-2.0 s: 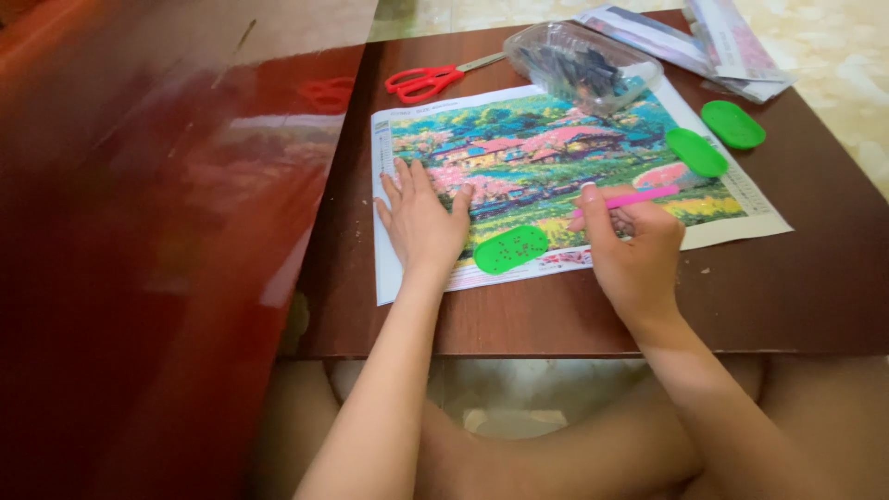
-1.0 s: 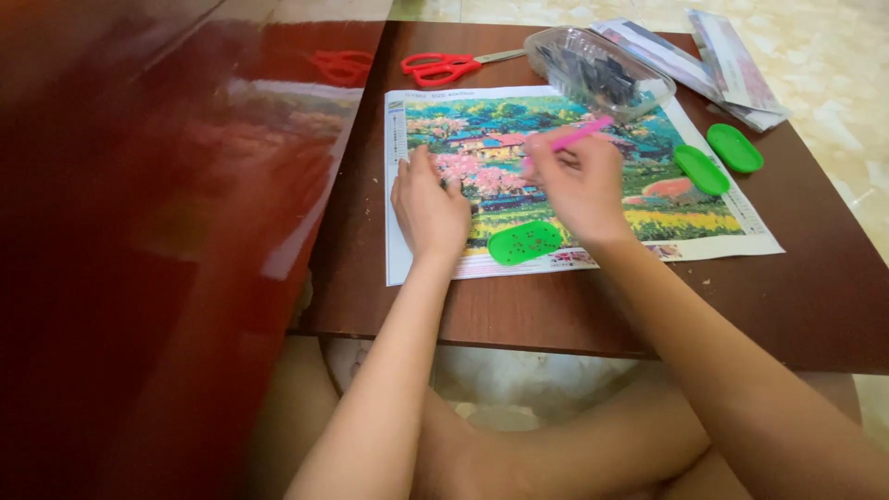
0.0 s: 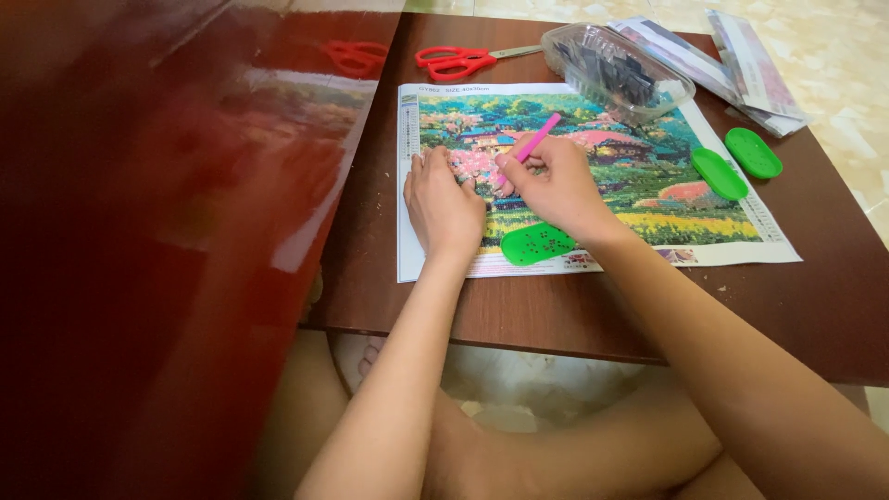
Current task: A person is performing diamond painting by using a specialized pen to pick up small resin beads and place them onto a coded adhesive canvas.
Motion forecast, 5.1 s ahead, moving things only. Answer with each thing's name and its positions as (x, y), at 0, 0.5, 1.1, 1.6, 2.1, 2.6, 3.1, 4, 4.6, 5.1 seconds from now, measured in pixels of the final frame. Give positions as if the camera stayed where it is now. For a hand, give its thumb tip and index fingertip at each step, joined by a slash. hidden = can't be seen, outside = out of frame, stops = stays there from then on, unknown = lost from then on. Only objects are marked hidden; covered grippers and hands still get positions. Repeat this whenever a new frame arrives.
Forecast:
pink diamond painting pen: (531, 146) (632, 165) (625, 197) (620, 197) (626, 196) (548, 150) (534, 159) (536, 156) (525, 158) (677, 188)
left hand: (468, 185)/(444, 153) (466, 185)/(446, 156) (466, 174)/(446, 151) (435, 154)/(433, 138) (409, 210)/(411, 174) (431, 213)/(421, 183) stops
right hand: (507, 159)/(499, 167) (588, 160)/(574, 179) (587, 197)/(580, 214) (583, 199)/(579, 218) (588, 196)/(579, 217) (514, 159)/(511, 173) (504, 165)/(503, 183) (509, 159)/(506, 175) (498, 167)/(496, 181) (631, 174)/(617, 199)

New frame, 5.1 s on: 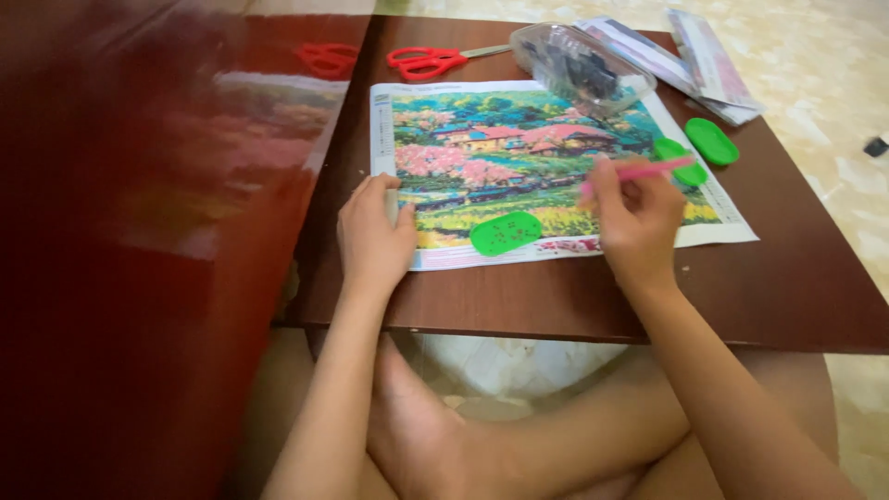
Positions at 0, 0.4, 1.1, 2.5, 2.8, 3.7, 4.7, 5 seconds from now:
pink diamond painting pen: (639, 172) (653, 208) (691, 210) (689, 208) (690, 196) (631, 87) (628, 108) (602, 123)
clear plastic container of bead packets: (581, 69) (581, 69) (581, 69) (581, 69) (581, 69) (581, 59) (594, 54) (594, 54)
left hand: (409, 209)/(400, 184) (398, 210)/(398, 183) (399, 212)/(393, 184) (402, 211)/(396, 178) (405, 209)/(401, 177) (412, 179)/(409, 156) (394, 168)/(396, 148) (388, 168)/(389, 149)
right hand: (596, 161)/(585, 185) (615, 197)/(605, 216) (655, 192)/(638, 213) (654, 193)/(638, 216) (648, 179)/(633, 188) (605, 113)/(615, 86) (605, 99)/(583, 96) (572, 126)/(565, 141)

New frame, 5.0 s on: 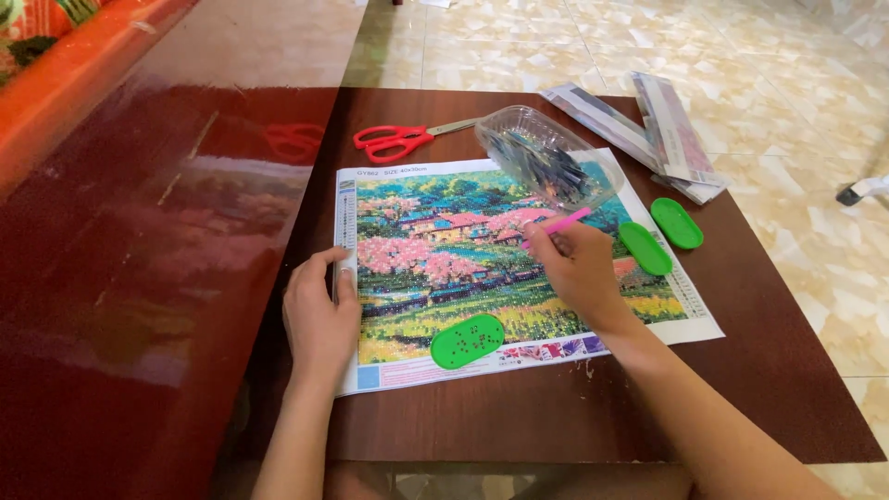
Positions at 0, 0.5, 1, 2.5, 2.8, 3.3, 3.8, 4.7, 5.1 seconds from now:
pink diamond painting pen: (557, 226) (548, 226) (574, 214) (617, 151) (578, 167) (587, 184) (612, 178) (635, 173) (610, 171)
clear plastic container of bead packets: (546, 158) (546, 158) (544, 158) (554, 172) (550, 170) (550, 173) (553, 165) (564, 164) (564, 164)
small silver bead packet: hidden hidden hidden hidden hidden (504, 162) (480, 141) hidden hidden
left hand: (342, 276)/(344, 256) (342, 281)/(345, 261) (369, 270)/(376, 243) (479, 166)/(472, 140) (524, 199)/(507, 146) (487, 165)/(485, 146) (459, 148)/(459, 134) (479, 153)/(499, 166) (497, 164)/(510, 137)
right hand: (528, 229)/(522, 241) (524, 234)/(520, 242) (553, 217)/(561, 203) (588, 162)/(613, 132) (555, 165)/(574, 159) (568, 186)/(578, 161) (592, 182)/(603, 160) (615, 165)/(619, 154) (593, 173)/(597, 154)

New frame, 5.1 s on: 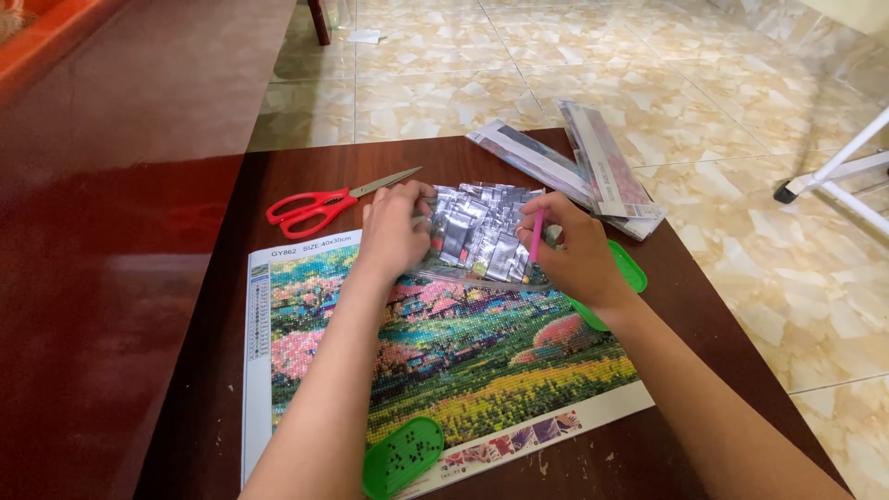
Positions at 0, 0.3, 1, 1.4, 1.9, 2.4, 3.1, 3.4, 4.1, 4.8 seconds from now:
pink diamond painting pen: (536, 233) (528, 235) (531, 229) (582, 220) (578, 219) (575, 206) (581, 222) (573, 236) (585, 223) (570, 220)
left hand: (422, 230)/(432, 200) (453, 247)/(438, 215) (440, 219)/(439, 218) (421, 217)/(433, 209) (431, 207)/(440, 206) (438, 210)/(462, 199) (418, 225)/(441, 226) (409, 245)/(445, 253) (418, 240)/(449, 248) (442, 247)/(475, 241)
right hand: (519, 237)/(521, 216) (504, 254)/(516, 215) (513, 237)/(519, 209) (551, 215)/(546, 201) (542, 218)/(540, 199) (551, 207)/(547, 183) (543, 225)/(543, 196) (524, 260)/(536, 216) (542, 230)/(549, 199) (530, 231)/(539, 200)

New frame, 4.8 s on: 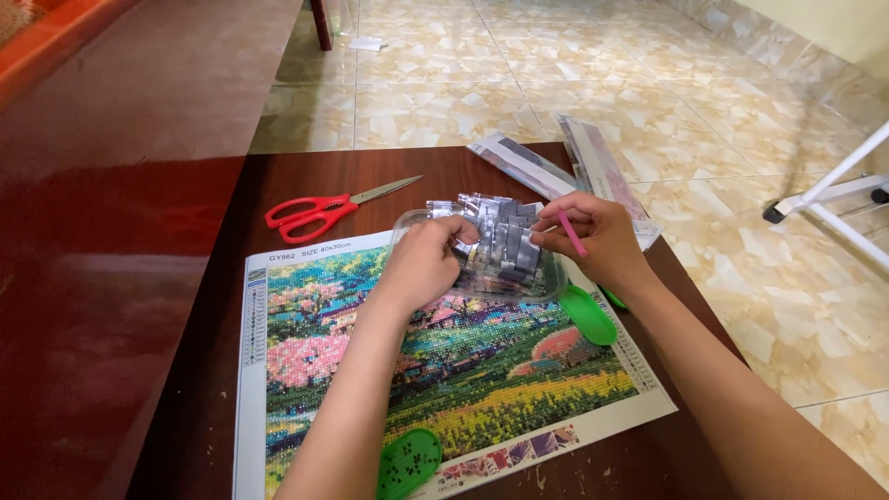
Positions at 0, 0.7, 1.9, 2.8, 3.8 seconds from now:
pink diamond painting pen: (571, 233) (586, 218) (592, 228) (547, 217) (573, 214)
left hand: (444, 256)/(476, 251) (433, 259)/(462, 236) (447, 247)/(454, 230) (415, 243)/(416, 235) (452, 228)/(479, 217)
right hand: (532, 243)/(541, 213) (555, 213)/(561, 195) (564, 218)/(562, 211) (509, 213)/(510, 194) (545, 209)/(537, 209)

